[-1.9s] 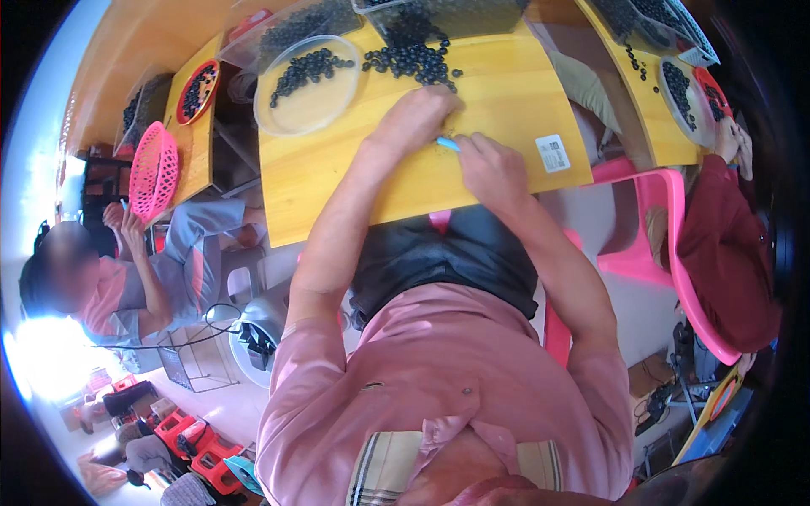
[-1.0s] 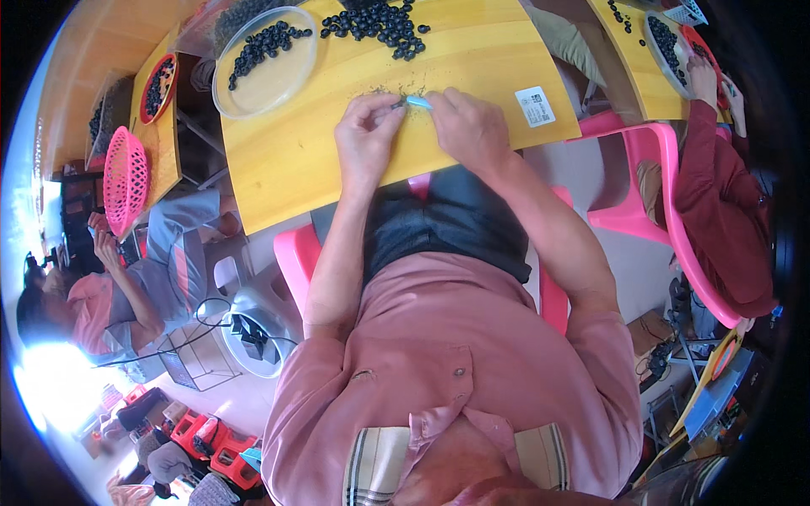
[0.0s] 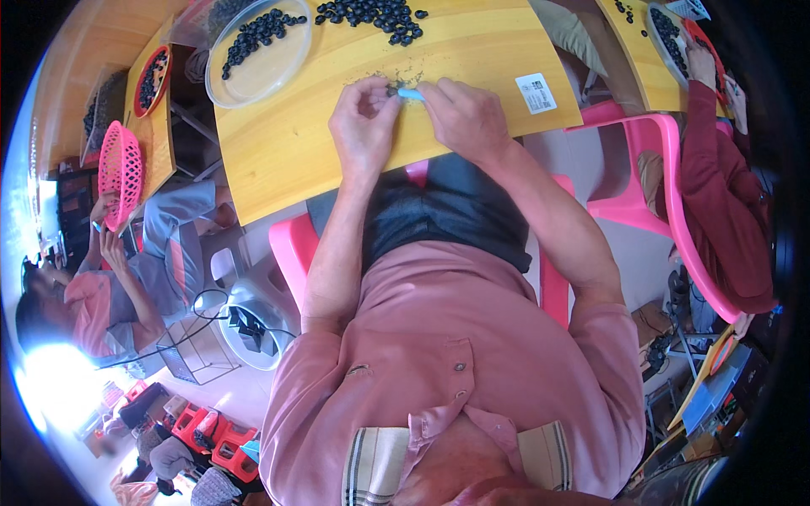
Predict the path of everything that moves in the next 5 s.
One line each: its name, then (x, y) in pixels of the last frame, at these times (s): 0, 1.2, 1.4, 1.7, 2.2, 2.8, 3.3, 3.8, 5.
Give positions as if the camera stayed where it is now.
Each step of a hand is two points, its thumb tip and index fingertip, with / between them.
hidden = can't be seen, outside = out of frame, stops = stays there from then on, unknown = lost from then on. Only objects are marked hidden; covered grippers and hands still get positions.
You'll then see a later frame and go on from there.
small black bead-like piece: hidden hidden hidden (414, 7) (361, 79) (375, 85) (371, 84) hidden (389, 94)
left hand: (397, 98)/(381, 81) (406, 22)/(411, 10) (419, 21)/(422, 14) (412, 14)/(420, 2) (366, 82)/(356, 70) (382, 91)/(376, 79) (368, 89)/(366, 81) (359, 89)/(354, 80) (393, 100)/(381, 80)

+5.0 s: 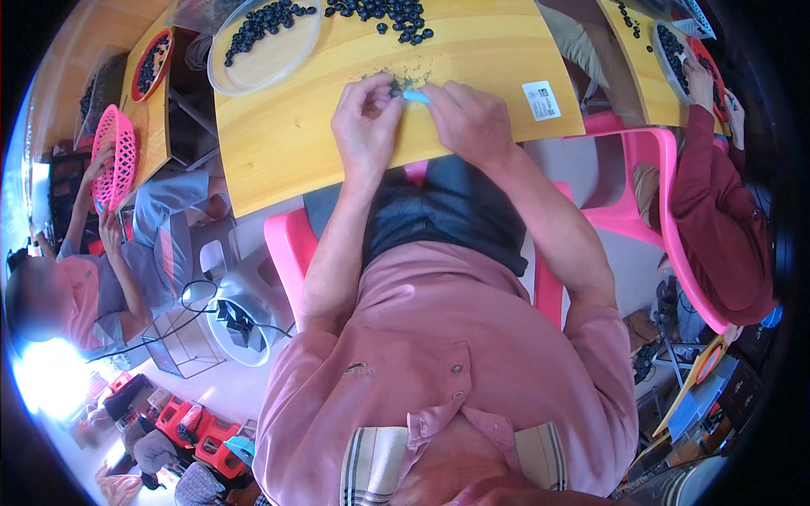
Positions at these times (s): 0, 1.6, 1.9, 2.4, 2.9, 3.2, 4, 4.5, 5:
small black bead-like piece: hidden hidden (372, 30) (379, 56) (399, 87) (397, 90) (390, 87) (255, 36) (343, 59)
left hand: (399, 98)/(388, 77) (331, 21)/(323, 10) (385, 31)/(377, 24) (385, 64)/(379, 53) (399, 93)/(389, 74) (401, 96)/(391, 74) (393, 94)/(384, 80) (262, 40)/(252, 35) (353, 60)/(341, 52)

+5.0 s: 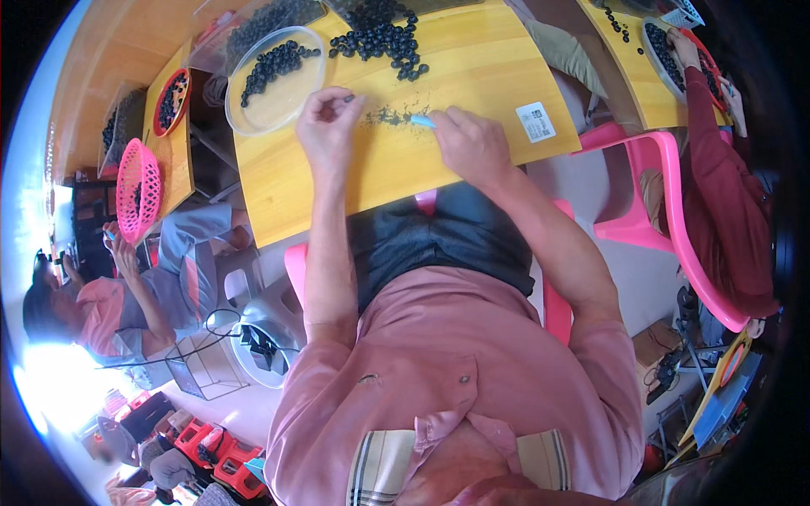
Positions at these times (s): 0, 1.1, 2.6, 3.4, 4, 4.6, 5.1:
small black bead-like piece: (348, 99) (402, 119) hidden hidden hidden hidden hidden
small black bead-like piece: hidden hidden hidden (391, 78) (394, 118) stops
left hand: (357, 99)/(346, 92) (405, 125)/(394, 107) (321, 107)/(314, 101) (395, 82)/(398, 69) (397, 120)/(390, 110) (404, 127)/(393, 112) (401, 127)/(386, 113)

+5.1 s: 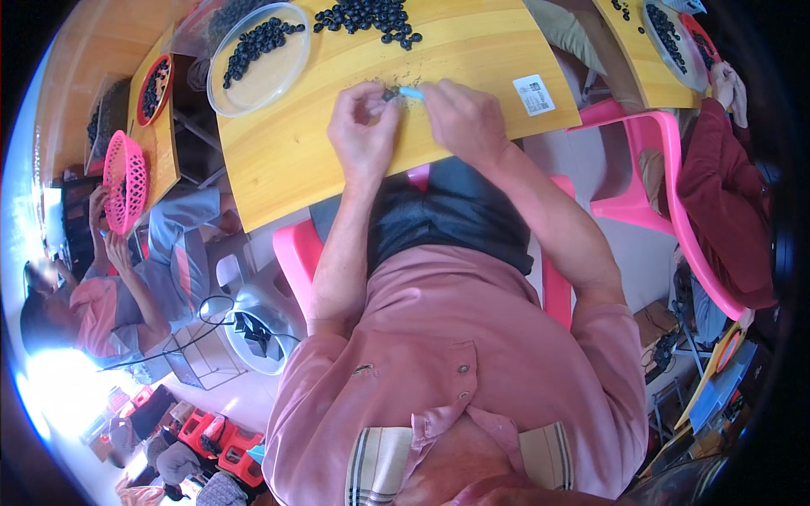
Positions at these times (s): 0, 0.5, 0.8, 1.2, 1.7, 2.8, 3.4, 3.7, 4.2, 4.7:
small black bead-like piece: hidden hidden hidden (376, 42) (361, 59) (394, 95) (391, 95) (382, 95) (367, 95) (380, 98)
left hand: (391, 101)/(375, 86) (362, 99)/(358, 90) (260, 64)/(253, 56) (389, 48)/(378, 37) (368, 65)/(365, 53) (399, 101)/(388, 84) (394, 100)/(386, 88) (341, 95)/(336, 89) (373, 100)/(360, 88) (384, 104)/(375, 89)

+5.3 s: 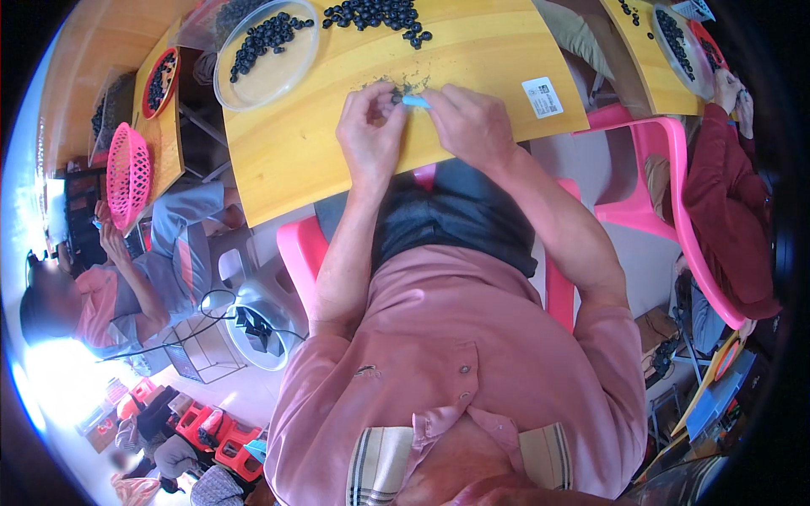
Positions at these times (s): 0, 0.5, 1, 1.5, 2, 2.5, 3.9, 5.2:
small black bead-like piece: (396, 99) (395, 98) (395, 101) (322, 85) (252, 77) stops
small black bead-like piece: hidden hidden hidden hidden (406, 41) (383, 84) (398, 95) (392, 95)
left hand: (403, 104)/(391, 87) (401, 104)/(383, 87) (396, 107)/(389, 96) (323, 41)/(314, 26) (414, 46)/(412, 30) (390, 87)/(381, 78) (403, 101)/(388, 83) (403, 100)/(390, 86)

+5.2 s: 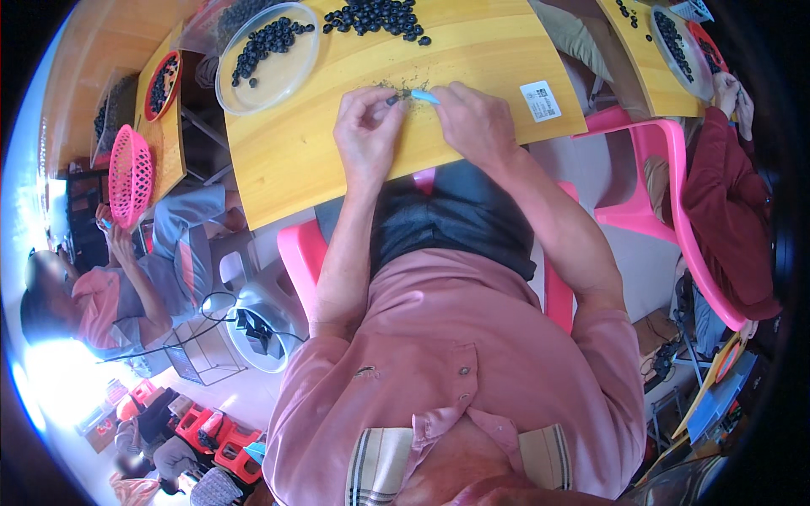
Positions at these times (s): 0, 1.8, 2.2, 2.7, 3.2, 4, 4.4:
small black bead-like piece: hidden hidden hidden (405, 44) (383, 77) (399, 98) (400, 99)
left hand: (402, 105)/(390, 91) (353, 95)/(346, 85) (345, 33)/(349, 19) (407, 48)/(413, 36) (388, 84)/(381, 74) (402, 104)/(391, 89) (403, 105)/(395, 88)

